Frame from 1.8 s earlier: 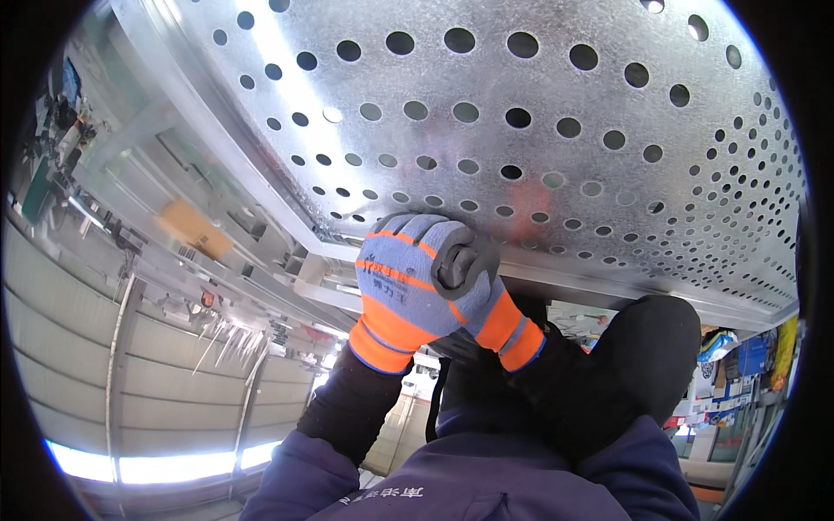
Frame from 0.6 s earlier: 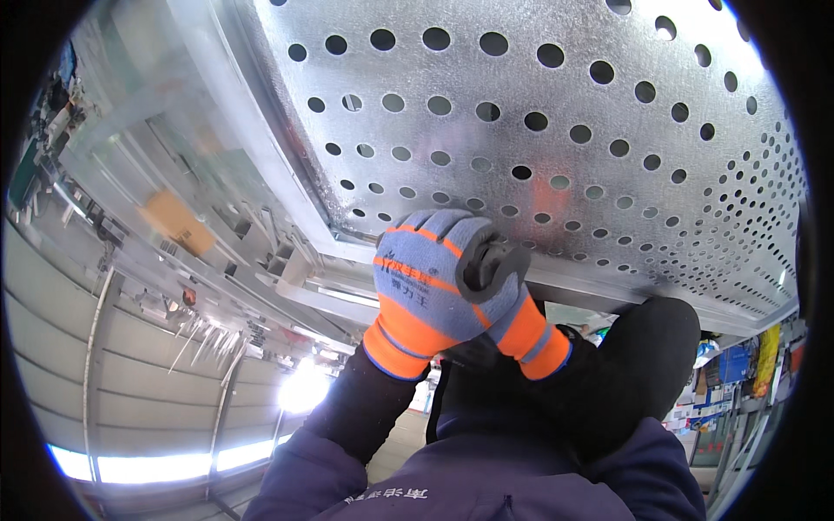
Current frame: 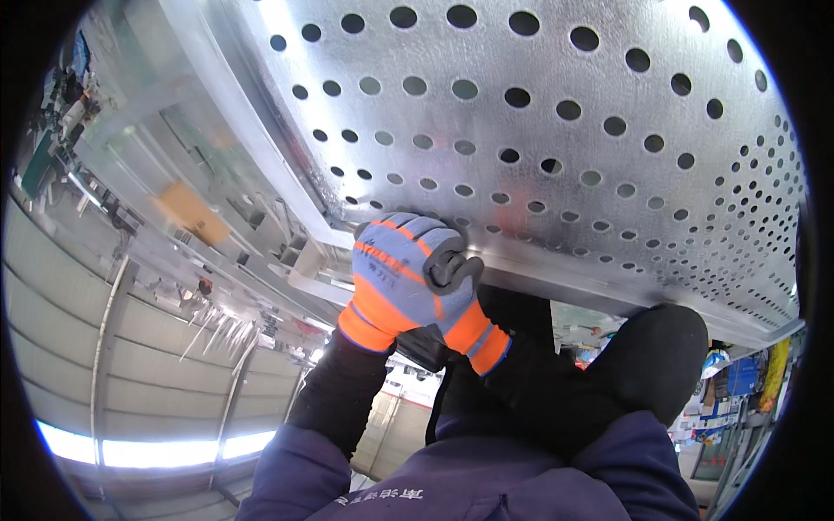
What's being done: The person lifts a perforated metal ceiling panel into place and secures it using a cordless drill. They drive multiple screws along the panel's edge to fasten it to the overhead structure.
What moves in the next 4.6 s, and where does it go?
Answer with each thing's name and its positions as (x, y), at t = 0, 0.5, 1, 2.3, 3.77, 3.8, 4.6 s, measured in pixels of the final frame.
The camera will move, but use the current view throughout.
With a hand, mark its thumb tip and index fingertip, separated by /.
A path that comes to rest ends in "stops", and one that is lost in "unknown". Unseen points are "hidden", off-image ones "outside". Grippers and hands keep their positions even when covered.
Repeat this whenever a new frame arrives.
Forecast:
grey cordless drill: (424, 306) (432, 316) (443, 319) (387, 238) (436, 242) (433, 247) (445, 266)
left hand: (463, 273)/(458, 243) (478, 286)/(472, 259) (482, 294)/(481, 256) (294, 54)/(196, 31) (289, 50)/(199, 35) (289, 49)/(200, 34) (271, 43)/(185, 39)
right hand: (405, 276)/(407, 255) (409, 278)/(411, 258) (418, 294)/(424, 286) (379, 264)/(380, 240) (411, 271)/(415, 258) (409, 273)/(414, 260) (422, 294)/(423, 267)

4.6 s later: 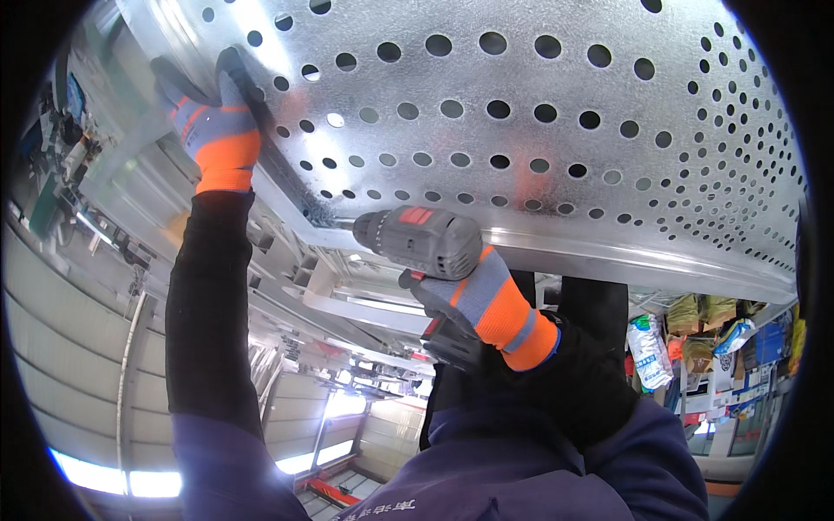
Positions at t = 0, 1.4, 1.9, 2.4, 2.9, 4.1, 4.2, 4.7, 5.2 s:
right hand: (408, 278)/(409, 253) (412, 280)/(419, 237) (409, 283)/(417, 243) (410, 285)/(420, 247) (422, 282)/(421, 264) (420, 283)/(418, 270) (416, 283)/(426, 261) (419, 281)/(418, 267) (416, 286)/(418, 256)

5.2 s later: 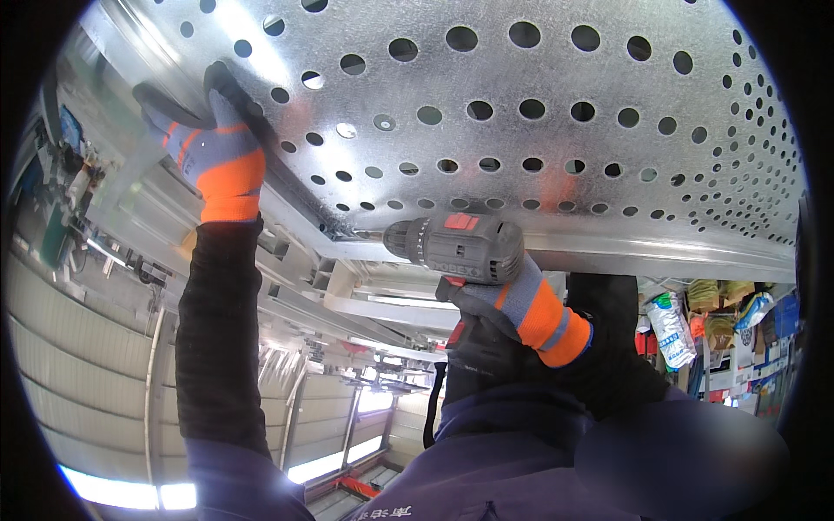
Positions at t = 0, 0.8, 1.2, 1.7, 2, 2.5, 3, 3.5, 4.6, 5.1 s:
grey cordless drill: (467, 253) (473, 265) (473, 263) (469, 268) (474, 272) (472, 278) (465, 292) (463, 291) (461, 299) (465, 287)
right hand: (446, 295)/(445, 263) (453, 302)/(453, 264) (456, 301)/(451, 266) (451, 298)/(453, 258) (452, 308)/(454, 267) (451, 310)/(452, 271) (451, 326)/(447, 292) (458, 316)/(448, 281) (441, 330)/(441, 293) (444, 319)/(448, 279)

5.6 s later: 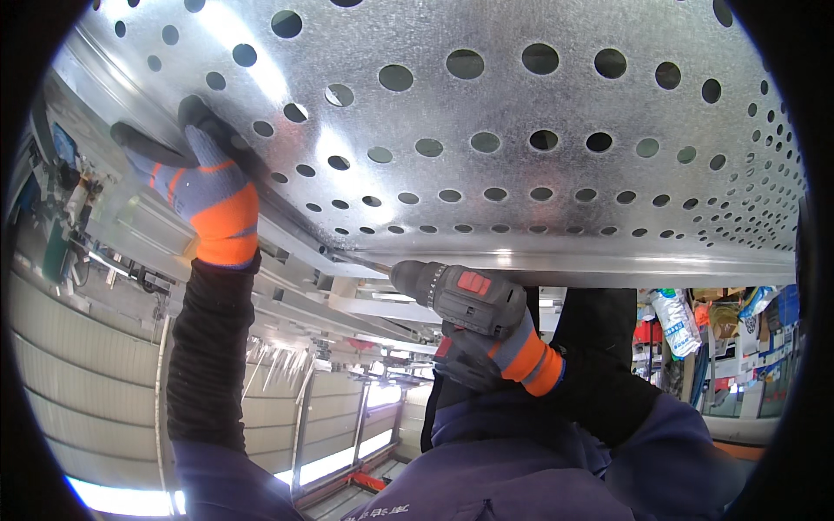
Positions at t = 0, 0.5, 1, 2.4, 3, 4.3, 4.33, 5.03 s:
grey cordless drill: (472, 300) (472, 299) (474, 265) (473, 286) (472, 287) (465, 288) stops
left hand: (211, 117)/(149, 109) (205, 124)/(144, 117) (219, 88)/(129, 114) (225, 106)/(136, 128) (220, 110)/(137, 127) unknown
right hand: (448, 335)/(450, 296) (448, 333)/(453, 290) (454, 304)/(449, 269) (449, 320)/(455, 277) (449, 320)/(456, 275) (444, 323)/(452, 277) stops

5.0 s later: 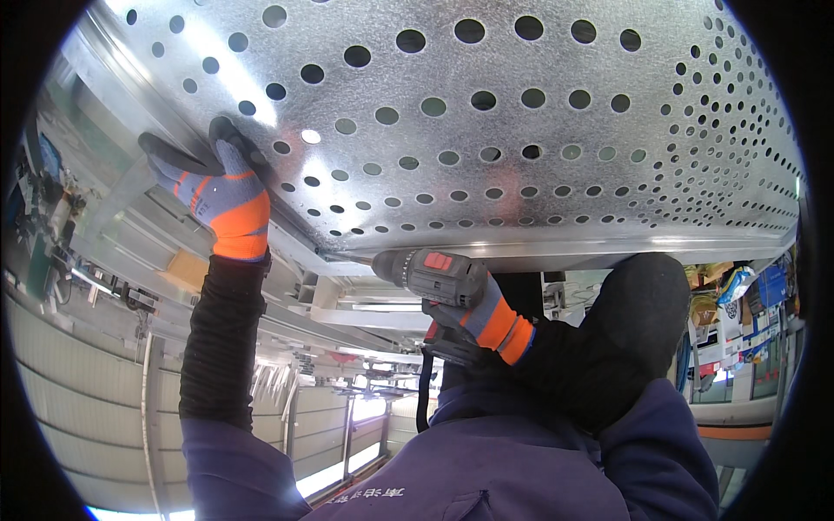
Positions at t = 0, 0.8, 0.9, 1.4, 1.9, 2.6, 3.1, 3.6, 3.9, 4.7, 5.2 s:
grey cordless drill: (439, 280) (438, 266) (436, 268) (442, 268) (441, 263) (434, 265) (436, 269) (412, 265) (415, 261) (413, 267) (434, 273)
right hand: (423, 312)/(424, 271) (423, 294)/(426, 276) (422, 294)/(424, 277) (425, 301)/(427, 287) (426, 298)/(427, 297) (419, 298)/(417, 293) (421, 300)/(422, 288) (397, 293)/(400, 286) (395, 290)/(397, 286) (398, 301)/(402, 286) (414, 305)/(417, 290)

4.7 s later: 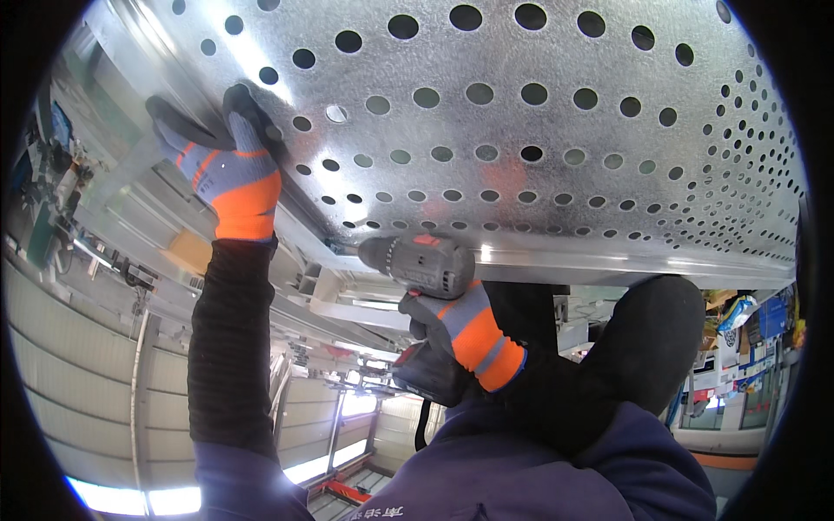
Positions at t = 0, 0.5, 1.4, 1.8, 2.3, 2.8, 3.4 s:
grey cordless drill: (426, 268) (447, 276) (434, 276) (435, 275) (533, 309) (565, 318) (577, 294)
left hand: (247, 101)/(161, 101) (246, 103)/(163, 102) (251, 99)/(159, 103) (257, 89)/(162, 97) (224, 98)/(163, 93) (231, 157)/(186, 130) (284, 257)/(278, 222)
right hand: (407, 303)/(412, 288) (424, 308)/(428, 293) (419, 306)/(425, 285) (419, 306)/(423, 284) (526, 343)/(513, 315) (555, 337)/(546, 319) (579, 310)/(562, 301)

